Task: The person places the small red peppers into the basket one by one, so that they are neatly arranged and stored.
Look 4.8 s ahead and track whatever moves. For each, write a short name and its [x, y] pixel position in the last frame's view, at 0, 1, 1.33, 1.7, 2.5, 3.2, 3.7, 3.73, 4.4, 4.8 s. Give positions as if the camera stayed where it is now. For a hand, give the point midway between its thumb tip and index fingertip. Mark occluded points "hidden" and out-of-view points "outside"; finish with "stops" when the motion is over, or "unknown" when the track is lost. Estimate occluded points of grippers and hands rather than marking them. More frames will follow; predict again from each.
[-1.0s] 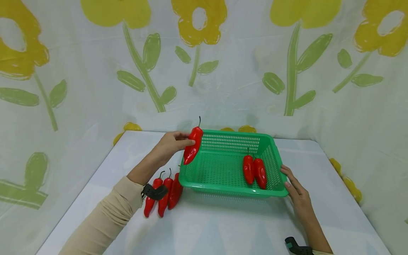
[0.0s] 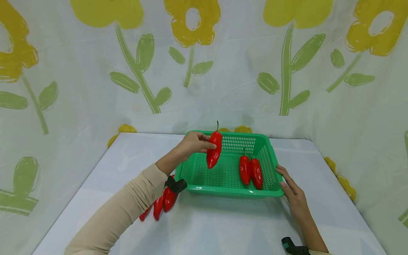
small red pepper: [214, 149] [226, 162] [230, 165] [231, 167] stops
left hand: [211, 144] [223, 157] [227, 158] [228, 157] [228, 159] [231, 153] [223, 152] [222, 152] [212, 153] [205, 155]

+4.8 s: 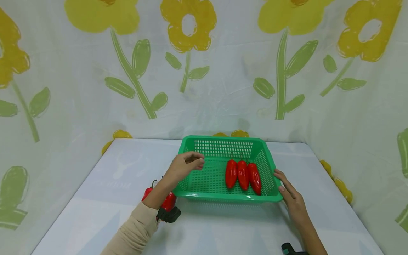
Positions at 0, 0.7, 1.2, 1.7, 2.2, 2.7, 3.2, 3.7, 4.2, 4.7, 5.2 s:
small red pepper: [147, 196] [147, 196] [147, 196] [147, 196] [147, 196] [147, 196] [147, 196] [147, 196] [147, 196] [147, 196] [143, 208]
left hand: [202, 160] [190, 161] [178, 163] [171, 165] [164, 170] [157, 173] [150, 179] [143, 182] [141, 188] [141, 196] [144, 201]

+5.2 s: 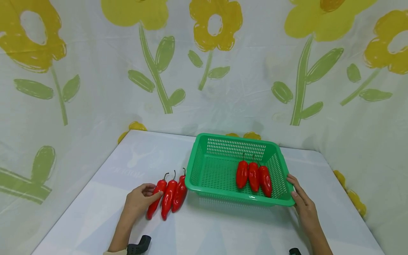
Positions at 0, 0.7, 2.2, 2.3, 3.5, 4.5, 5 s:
small red pepper: [156, 198] [156, 192] [184, 163] [187, 162] [215, 154] [230, 162] [233, 165]
left hand: [156, 192] [154, 186] [180, 157] [183, 155] [211, 147] [228, 156] [231, 159]

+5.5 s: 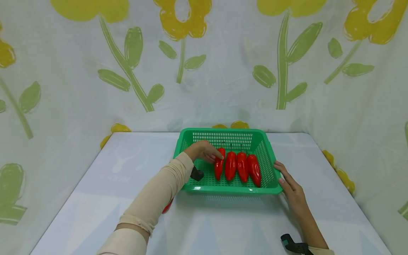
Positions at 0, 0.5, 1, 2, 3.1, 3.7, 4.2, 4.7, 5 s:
left hand: [220, 157] [220, 159] [217, 152] [208, 145] [179, 152] [166, 160] [160, 166] [152, 173] [153, 178]

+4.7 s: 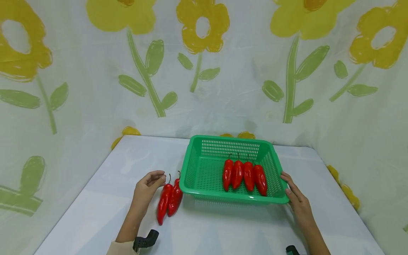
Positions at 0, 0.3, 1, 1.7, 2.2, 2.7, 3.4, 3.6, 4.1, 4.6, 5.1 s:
small red pepper: [164, 203] [164, 203] [164, 203] [163, 203] [162, 203] [162, 201] [161, 196] [161, 195] [161, 188] [165, 183] [173, 176]
left hand: [163, 176] [163, 180] [161, 187] [161, 196] [162, 199] [161, 196] [160, 192] [159, 191] [160, 184] [162, 177] [169, 169]

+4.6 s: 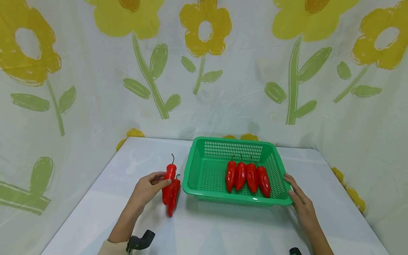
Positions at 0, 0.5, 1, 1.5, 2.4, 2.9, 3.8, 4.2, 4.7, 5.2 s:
small red pepper: [168, 183] [175, 175] [184, 170] [192, 166] [211, 163] [214, 163] [221, 167] [221, 173] stops
left hand: [166, 178] [172, 171] [180, 165] [190, 161] [209, 159] [213, 159] [219, 163] [220, 168] [221, 168] [221, 162]

